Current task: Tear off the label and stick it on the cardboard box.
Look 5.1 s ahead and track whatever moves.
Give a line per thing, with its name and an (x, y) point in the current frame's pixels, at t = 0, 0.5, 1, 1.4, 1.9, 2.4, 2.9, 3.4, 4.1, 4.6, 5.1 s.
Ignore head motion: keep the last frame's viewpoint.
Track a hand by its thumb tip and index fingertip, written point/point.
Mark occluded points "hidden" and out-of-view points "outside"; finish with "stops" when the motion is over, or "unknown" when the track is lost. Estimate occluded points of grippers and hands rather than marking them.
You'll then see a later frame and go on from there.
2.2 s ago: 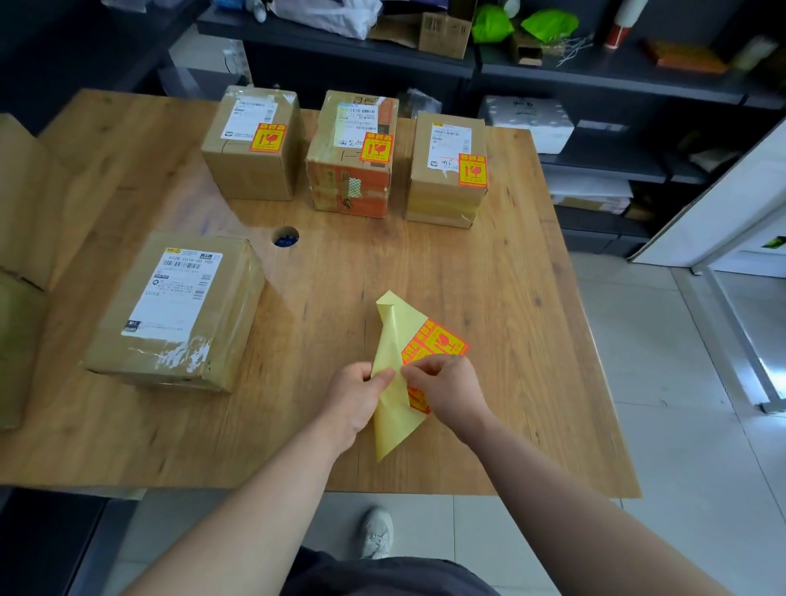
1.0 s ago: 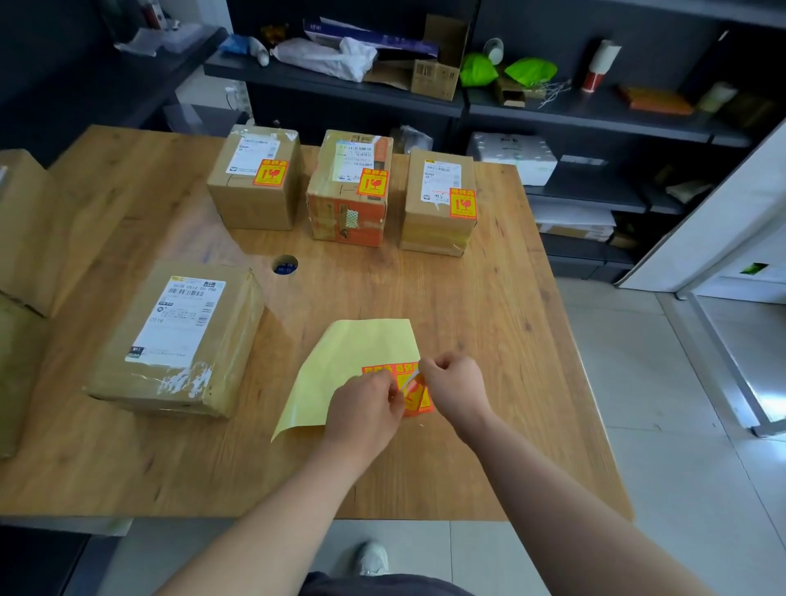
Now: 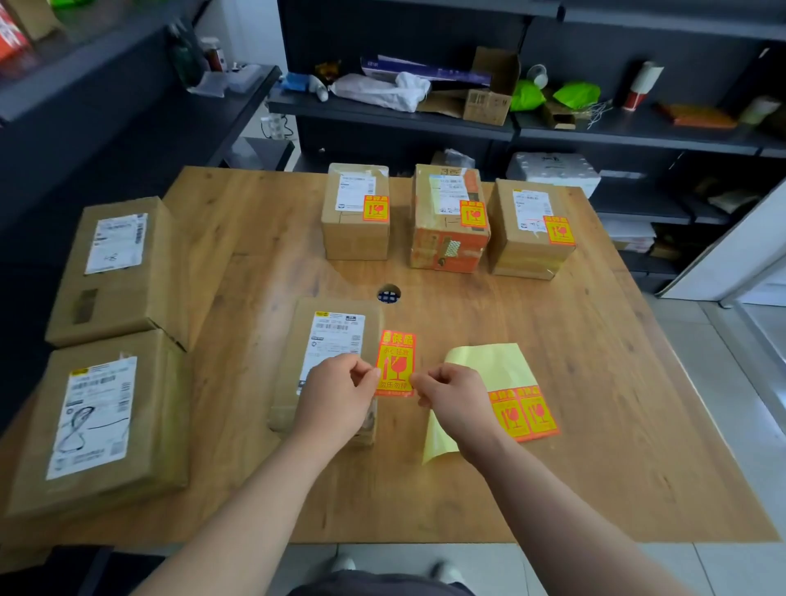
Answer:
red and yellow fragile sticker: (395, 364) (352, 389) (355, 394) (356, 394) (357, 396) (355, 396) (355, 397) (343, 407) (342, 402) (352, 397) (352, 387)
left hand: (375, 367)/(373, 382) (339, 388)/(323, 400) (346, 390)/(328, 400) (347, 391)/(328, 402) (347, 392)/(329, 400) (340, 406)/(346, 385) (338, 395)/(339, 352) (321, 402)/(316, 359) (319, 404)/(317, 361) (317, 404)/(308, 361) (305, 406)/(287, 381)
right hand: (413, 375)/(415, 389) (371, 401)/(373, 414) (373, 404)/(373, 416) (373, 402)/(374, 416) (370, 402)/(373, 416) (363, 403)/(368, 377) (365, 402)/(372, 361) (342, 410)/(337, 369) (331, 417)/(339, 369) (353, 422)/(367, 369) (354, 406)/(361, 396)

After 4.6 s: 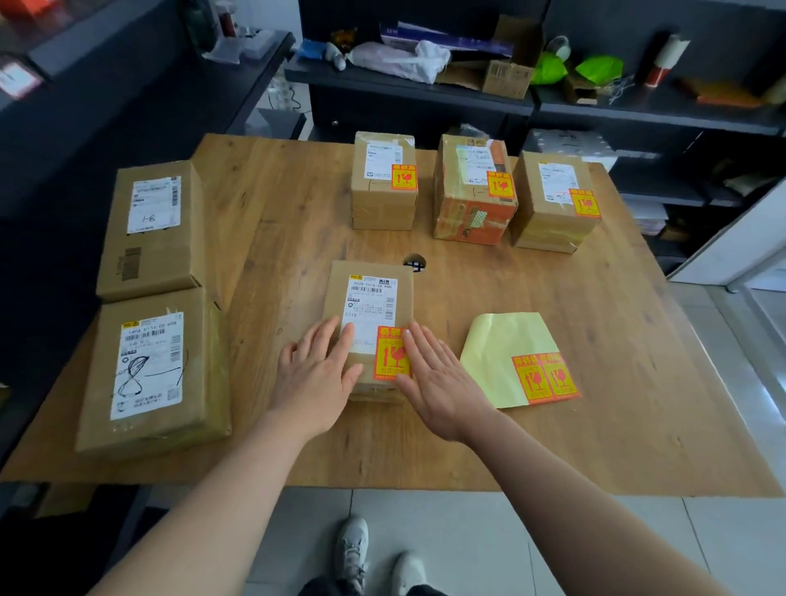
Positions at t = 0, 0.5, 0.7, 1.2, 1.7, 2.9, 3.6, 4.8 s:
red and yellow fragile sticker: (393, 353) (392, 344) (370, 285) (308, 153) (320, 147) (326, 159) stops
taped cardboard box with white shipping label: (370, 327) (363, 325) (344, 287) (292, 160) (306, 151) (310, 162) stops
cardboard box with scribbled shipping label: (154, 371) (154, 371) (154, 371) (154, 371) (154, 371) (154, 371) (154, 371) (364, 352)
left hand: (359, 360)/(347, 320) (348, 361)/(327, 339) (323, 304)/(309, 291) (267, 163)/(260, 155) (285, 157)/(282, 150) (222, 202)/(218, 194) (116, 385)/(87, 372) (331, 368)/(314, 360)
right hand: (396, 374)/(406, 327) (395, 361)/(399, 353) (376, 299)/(376, 299) (311, 162)/(317, 173) (320, 154)/(328, 167) (261, 199)/(272, 194) (196, 356)/(219, 346) (391, 370)/(407, 374)

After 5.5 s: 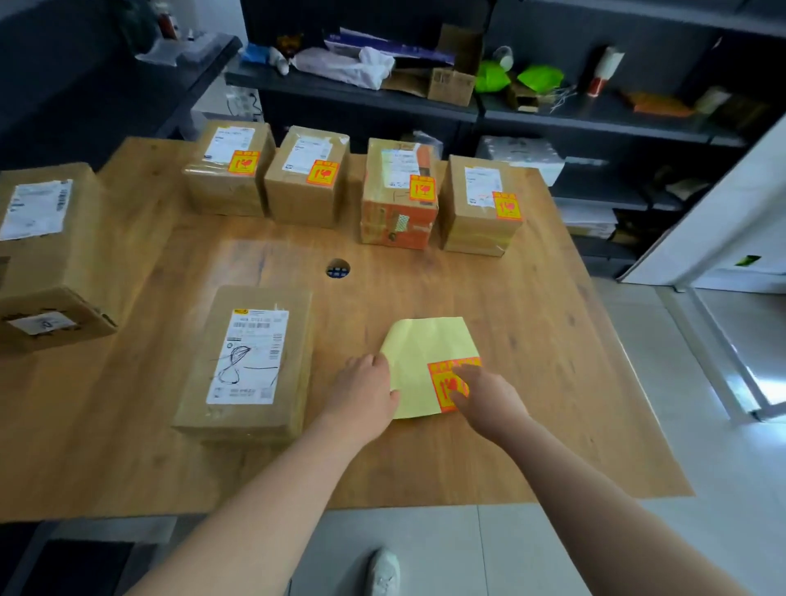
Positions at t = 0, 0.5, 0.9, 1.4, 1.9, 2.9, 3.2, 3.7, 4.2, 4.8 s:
yellow sticker backing sheet: (427, 364) (431, 368) (432, 364) (431, 360) (424, 353) (417, 378) (419, 364) stops
red and yellow fragile sticker: (445, 386) (447, 390) (453, 385) (446, 383) (436, 375) (458, 387) (490, 358) (433, 357) (372, 360) (268, 381)
left hand: (399, 384)/(383, 359) (423, 400)/(402, 380) (442, 406)/(408, 386) (435, 412)/(422, 392) (425, 406)/(419, 376) (379, 409)/(367, 388) (389, 395)/(365, 363) (427, 363)/(424, 386) (366, 365)/(363, 373) (264, 390)/(243, 381)
right hand: (453, 388)/(451, 368) (450, 404)/(447, 378) (449, 404)/(447, 384) (446, 405)/(445, 394) (442, 400)/(439, 396) (489, 385)/(488, 395) (506, 365)/(504, 371) (442, 385)/(444, 381) (396, 362)/(396, 371) (295, 382)/(295, 404)

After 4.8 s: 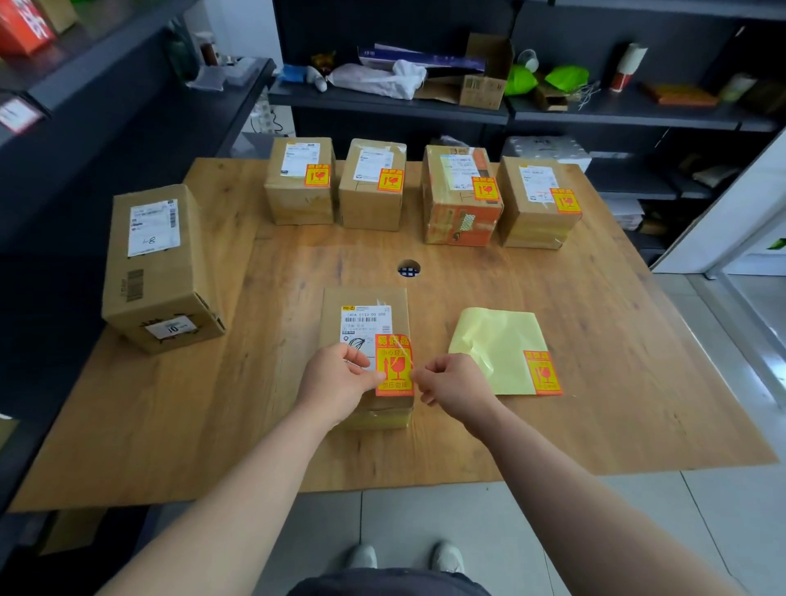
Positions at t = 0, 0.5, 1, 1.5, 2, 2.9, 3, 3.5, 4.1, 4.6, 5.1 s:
red and yellow fragile sticker: (393, 365) (392, 376) (393, 376) (394, 377) (392, 378) (393, 379) (393, 379) (394, 378) (394, 379) (393, 379) (378, 393)
left hand: (386, 374)/(366, 367) (382, 383)/(363, 372) (382, 382)/(363, 371) (382, 383)/(361, 372) (385, 381)/(372, 369) (377, 359)/(373, 349) (378, 359)/(373, 348) (378, 361)/(371, 346) (375, 380)/(370, 342) (374, 389)/(366, 341) (354, 388)/(327, 339)
right hand: (411, 366)/(415, 385) (409, 379)/(412, 394) (410, 377)/(414, 393) (408, 381)/(415, 393) (407, 380)/(422, 387) (405, 361)/(400, 360) (402, 358)/(400, 359) (404, 351)/(406, 357) (405, 349)/(412, 358) (397, 393)/(411, 385) (380, 393)/(373, 354)

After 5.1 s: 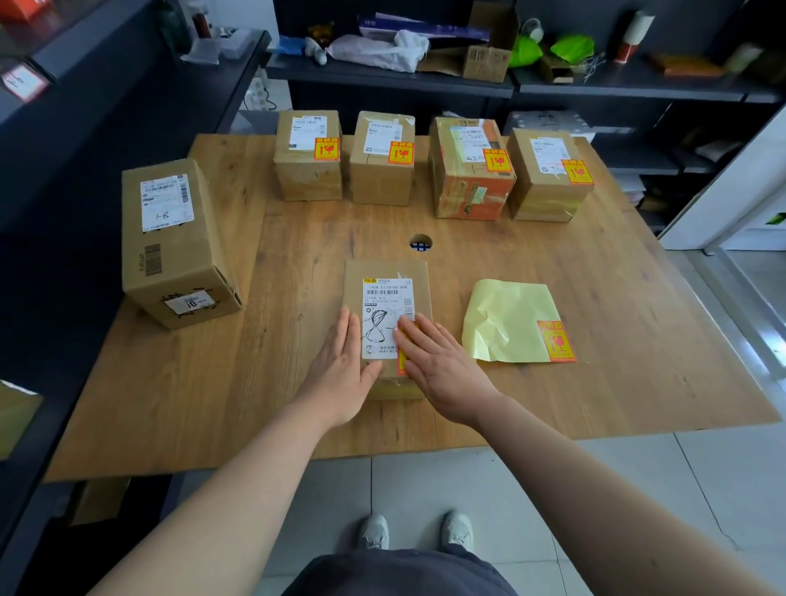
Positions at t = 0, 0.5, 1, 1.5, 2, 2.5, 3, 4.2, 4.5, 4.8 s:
red and yellow fragile sticker: (403, 361) (414, 348) (392, 289) (260, 117) (244, 98) (253, 137) stops
cardboard box with scribbled shipping label: (387, 326) (386, 328) (364, 289) (240, 124) (228, 105) (240, 141) (239, 149) stops
long cardboard box marked 8-1: (176, 242) (176, 242) (176, 242) (176, 242) (176, 242) (176, 242) (176, 242) (279, 282) (357, 310) (367, 315)
left hand: (379, 357)/(349, 310) (353, 363)/(334, 334) (332, 308)/(329, 308) (192, 121)/(193, 134) (191, 101)/(193, 109) (212, 143)/(211, 150) (198, 139)/(191, 132) (262, 297)/(240, 285) (347, 327)/(320, 320) (356, 334)/(331, 324)
right hand: (405, 360)/(396, 323) (432, 351)/(433, 327) (405, 290)/(402, 295) (270, 117)/(276, 136) (250, 93)/(256, 104) (257, 135)/(266, 148) (245, 140)/(250, 141) (307, 287)/(325, 299) (387, 318)/(406, 331) (397, 324)/(414, 338)

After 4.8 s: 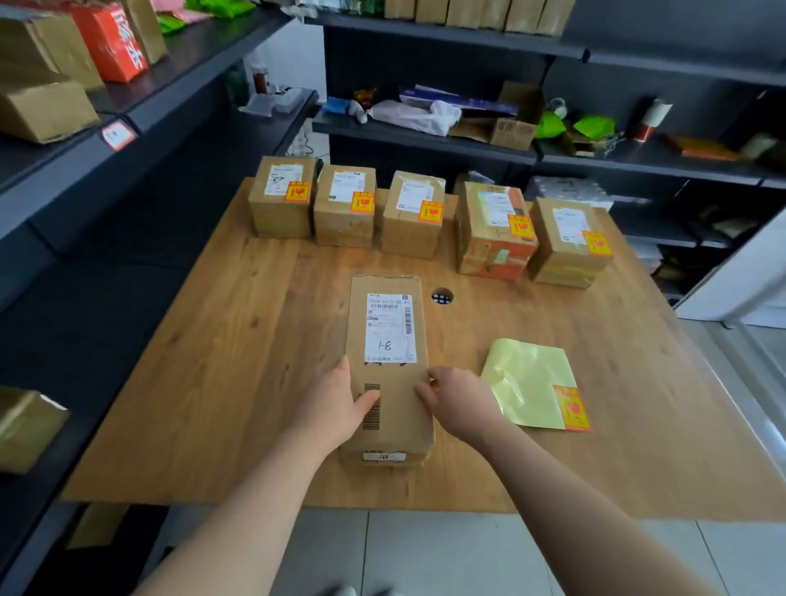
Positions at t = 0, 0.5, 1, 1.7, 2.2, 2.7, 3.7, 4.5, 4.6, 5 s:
yellow sticker backing sheet: (533, 385) (533, 385) (533, 385) (529, 389) (529, 389) (529, 389) (535, 353) (558, 342) (553, 343) (547, 332)
left hand: (377, 384)/(354, 372) (464, 367)/(447, 340) (555, 396)/(533, 362) (540, 420)/(514, 363) (540, 420)/(514, 363) (540, 421)/(515, 362) (517, 365)/(472, 329) (570, 359)/(568, 362) (572, 356)/(573, 361) (581, 359)/(587, 367)
right hand: (417, 378)/(432, 393) (516, 391)/(518, 381) (587, 403)/(579, 390) (560, 401)/(545, 384) (560, 402)/(551, 394) (557, 389)/(550, 386) (582, 365)/(585, 371) (580, 363)/(576, 362) (583, 363)/(578, 362) (590, 363)/(585, 364)

